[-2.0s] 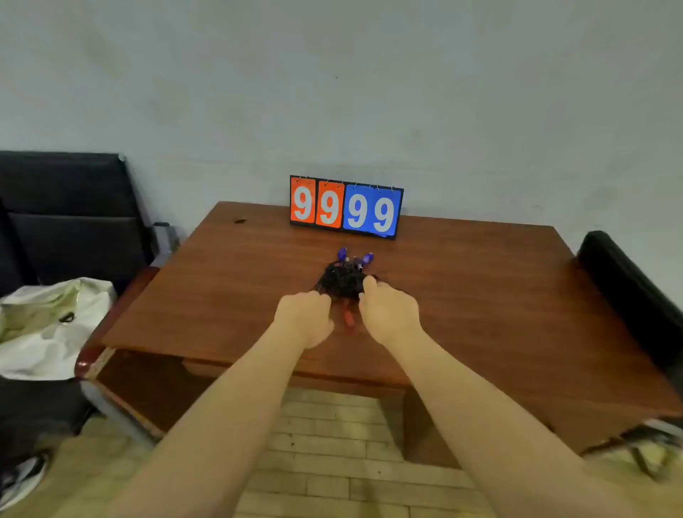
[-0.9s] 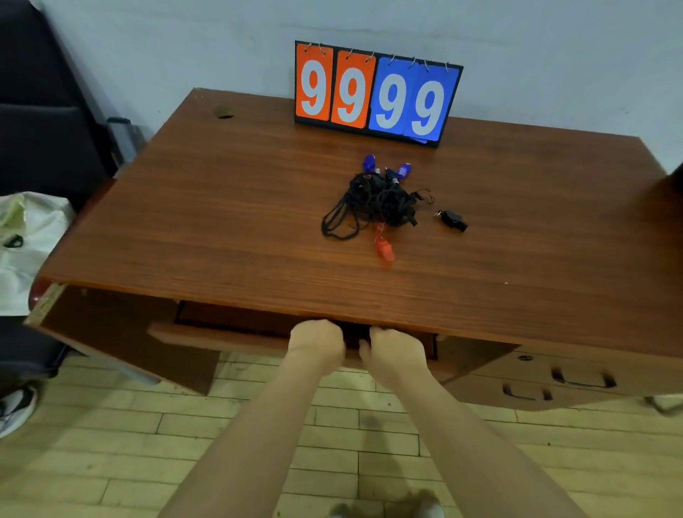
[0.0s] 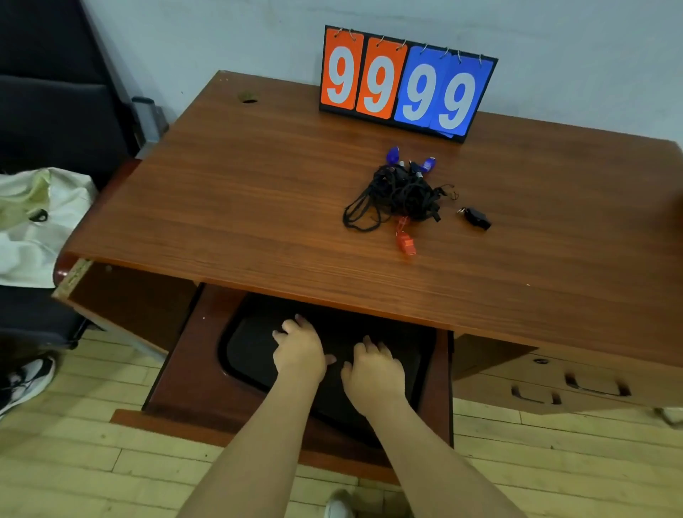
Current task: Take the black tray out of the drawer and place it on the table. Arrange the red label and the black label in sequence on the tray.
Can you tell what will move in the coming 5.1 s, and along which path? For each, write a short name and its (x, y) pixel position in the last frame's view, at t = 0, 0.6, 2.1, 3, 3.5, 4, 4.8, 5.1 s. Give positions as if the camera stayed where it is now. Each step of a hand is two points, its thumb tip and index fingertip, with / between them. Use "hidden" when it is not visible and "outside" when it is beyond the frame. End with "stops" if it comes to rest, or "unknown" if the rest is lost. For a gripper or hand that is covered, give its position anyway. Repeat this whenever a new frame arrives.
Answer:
black tray: (326, 368) (321, 388) (394, 426) (681, 339) (661, 283) (611, 231) (612, 218) (612, 218)
left hand: (337, 360)/(296, 316) (330, 399)/(276, 336) (242, 349)/(230, 341) (550, 267)/(523, 284) (562, 236)/(544, 231) (530, 202)/(518, 206) (457, 204)/(445, 200) (410, 237)/(380, 231)
right hand: (342, 373)/(358, 356) (326, 426)/(351, 355) (518, 391)/(533, 397) outside outside outside (528, 183)/(522, 173) (464, 184)/(457, 175)

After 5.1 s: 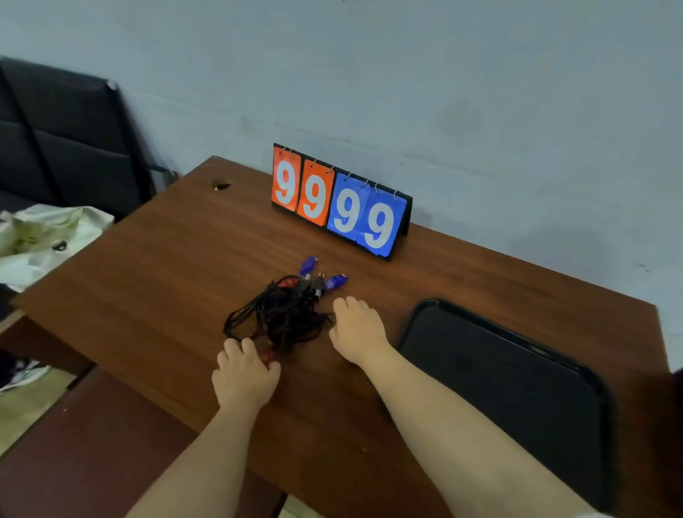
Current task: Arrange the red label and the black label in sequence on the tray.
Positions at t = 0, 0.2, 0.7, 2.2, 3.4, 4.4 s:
red whistle: (289, 283) (289, 283) (284, 284) (409, 327) (445, 315) (445, 314)
left hand: (272, 359)/(248, 345) (260, 352)/(258, 352) (286, 289)/(277, 281) (396, 321)/(404, 321) (415, 334)/(424, 333) (424, 320)/(434, 318)
right hand: (332, 321)/(335, 308) (310, 304)/(312, 287) (298, 288)/(285, 282) (421, 331)/(414, 319) (441, 328)/(445, 323) (424, 337)/(433, 322)

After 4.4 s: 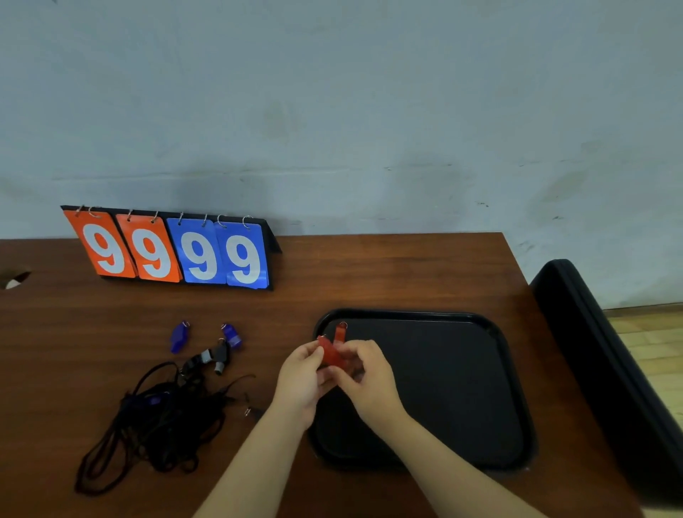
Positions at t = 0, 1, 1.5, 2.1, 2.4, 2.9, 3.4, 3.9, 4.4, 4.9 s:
red whistle: (330, 352) (334, 349) (358, 338) (351, 337) stops
red whistle: hidden hidden hidden hidden hidden hidden hidden hidden (185, 478) (203, 471)
left hand: (322, 350)/(331, 343) (318, 340)/(333, 330) (312, 345)/(320, 340) (327, 342)/(326, 324) (341, 342)/(339, 325) (341, 341)/(339, 327) (303, 344)/(305, 335) (221, 426)/(180, 405) (123, 409)/(127, 404) (179, 424)/(162, 396)
right hand: (329, 368)/(331, 351) (344, 355)/(338, 350) (366, 344)/(366, 341) (352, 336)/(357, 334) (352, 339)/(353, 329) (355, 337)/(356, 329) (333, 334)/(333, 329) (253, 406)/(252, 402) (234, 420)/(231, 408) (209, 492)/(182, 479)

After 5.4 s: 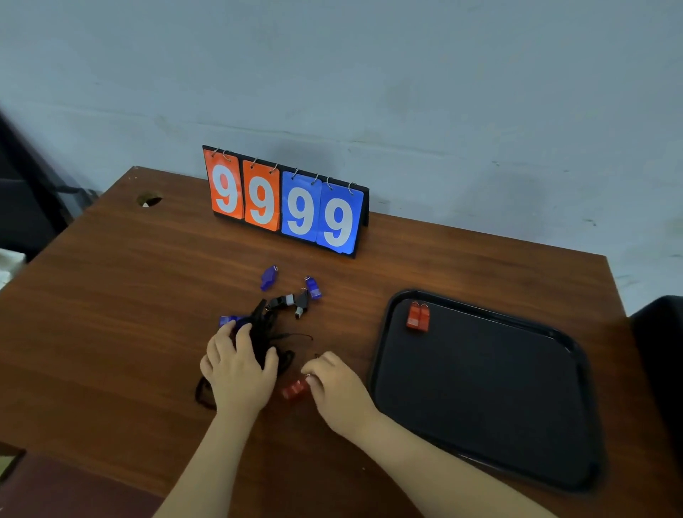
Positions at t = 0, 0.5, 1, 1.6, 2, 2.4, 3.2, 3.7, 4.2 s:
red whistle: (413, 316) (413, 316) (413, 316) (413, 316) (413, 316) (413, 316) (417, 312) (426, 306) (426, 306)
red whistle: (295, 390) (374, 347) (440, 345) (435, 348) (466, 322) (439, 321) (432, 320) stops
black whistle: (329, 369) (333, 371) (400, 341) (409, 341) (388, 321) (385, 307) (394, 306) (404, 303) (432, 304)
left hand: (268, 356)/(247, 333) (335, 371)/(339, 340) (434, 344)/(429, 348) (437, 347)/(430, 348) (409, 322)/(403, 327) (398, 308)/(400, 309) (408, 308)/(405, 303) (404, 286)/(414, 296) (423, 293)/(434, 297)
right hand: (310, 374)/(301, 369) (394, 340)/(382, 340) (445, 327)/(435, 328) (429, 360)/(435, 357) (461, 330)/(465, 328) (439, 325)/(443, 324) (436, 318)/(436, 318) (437, 316)/(435, 311) (436, 317)/(425, 320)

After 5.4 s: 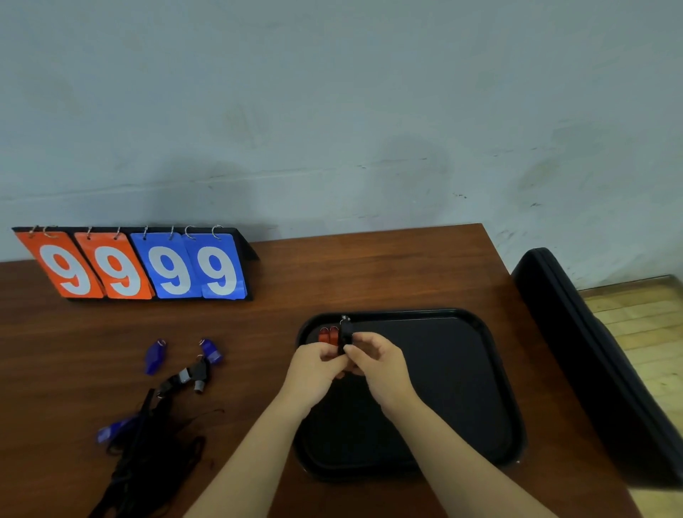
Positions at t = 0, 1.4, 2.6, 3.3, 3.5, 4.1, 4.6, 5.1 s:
black whistle with gray tip: (201, 375) (201, 375) (201, 375) (222, 375) (229, 376) (355, 382) (398, 423) (386, 441)
black whistle with gray tip: (178, 380) (178, 380) (178, 380) (181, 384) (182, 385) (266, 395) (352, 406) (345, 446)
left hand: (349, 354)/(356, 354) (325, 355)/(314, 330) (134, 428)/(127, 416) (185, 381)/(182, 374) (190, 373)/(199, 374) (342, 356)/(344, 372) (379, 390)/(380, 392) (356, 413)/(362, 422)
right hand: (349, 346)/(348, 334) (356, 342)/(359, 331) (216, 412)/(213, 404) (223, 396)/(219, 389) (221, 385)/(232, 365) (367, 386)/(359, 379) (410, 432)/(407, 423) (394, 448)/(392, 439)

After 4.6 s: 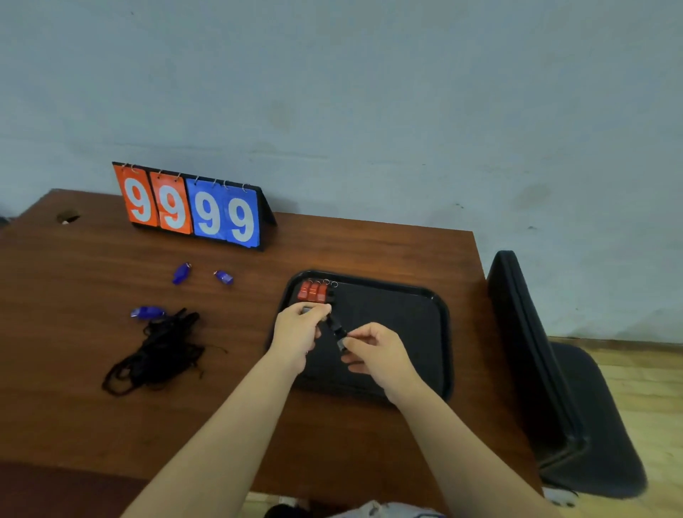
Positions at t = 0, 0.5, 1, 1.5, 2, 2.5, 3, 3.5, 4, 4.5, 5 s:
black whistle with gray tip: (339, 335) (330, 354) (357, 292) (341, 296) (338, 293) stops
black whistle with gray tip: (306, 310) (297, 343) (282, 314) (294, 305) (291, 306) (316, 285) (319, 288) (312, 296) (349, 292) stops
left hand: (329, 304)/(330, 308) (310, 322)/(314, 332) (289, 307)/(292, 300) (294, 296)/(295, 295) (290, 296)/(291, 295) (315, 296)/(311, 293) (313, 301)/(318, 297) (306, 280)/(311, 281) (293, 288)/(295, 286) (289, 288)/(294, 284) (300, 289)/(299, 278)
right hand: (344, 339)/(344, 334) (333, 355)/(334, 352) (360, 299)/(364, 297) (344, 301)/(347, 299) (345, 294)/(345, 295) (326, 282)/(319, 279) (319, 300)/(322, 286) (315, 306)/(317, 297) (352, 298)/(352, 297) stops

